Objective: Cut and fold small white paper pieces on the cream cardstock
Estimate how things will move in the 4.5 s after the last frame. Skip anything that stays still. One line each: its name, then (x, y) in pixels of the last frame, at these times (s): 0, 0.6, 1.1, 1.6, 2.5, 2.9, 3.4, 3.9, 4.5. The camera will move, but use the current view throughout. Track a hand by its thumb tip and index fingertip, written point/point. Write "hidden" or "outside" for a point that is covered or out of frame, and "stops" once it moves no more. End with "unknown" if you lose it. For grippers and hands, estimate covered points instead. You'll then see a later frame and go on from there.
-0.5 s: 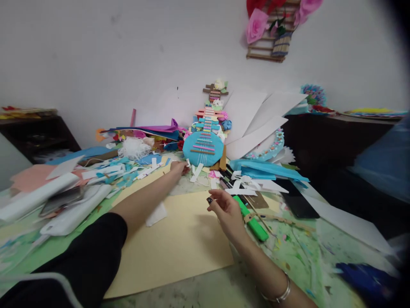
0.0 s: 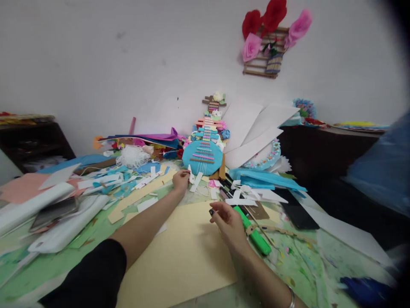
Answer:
left hand: (190, 174)/(190, 171) (198, 173)/(194, 170) (191, 167)/(187, 167) (190, 174)/(188, 171) (190, 167)/(188, 167) (192, 172)/(190, 171) stops
right hand: (212, 211)/(211, 206) (197, 175)/(200, 176) (194, 181)/(195, 180) (198, 184)/(195, 181) (199, 184)/(196, 179) (199, 184)/(197, 180) (198, 185)/(196, 180) (198, 185)/(196, 179) (225, 162)/(230, 158)

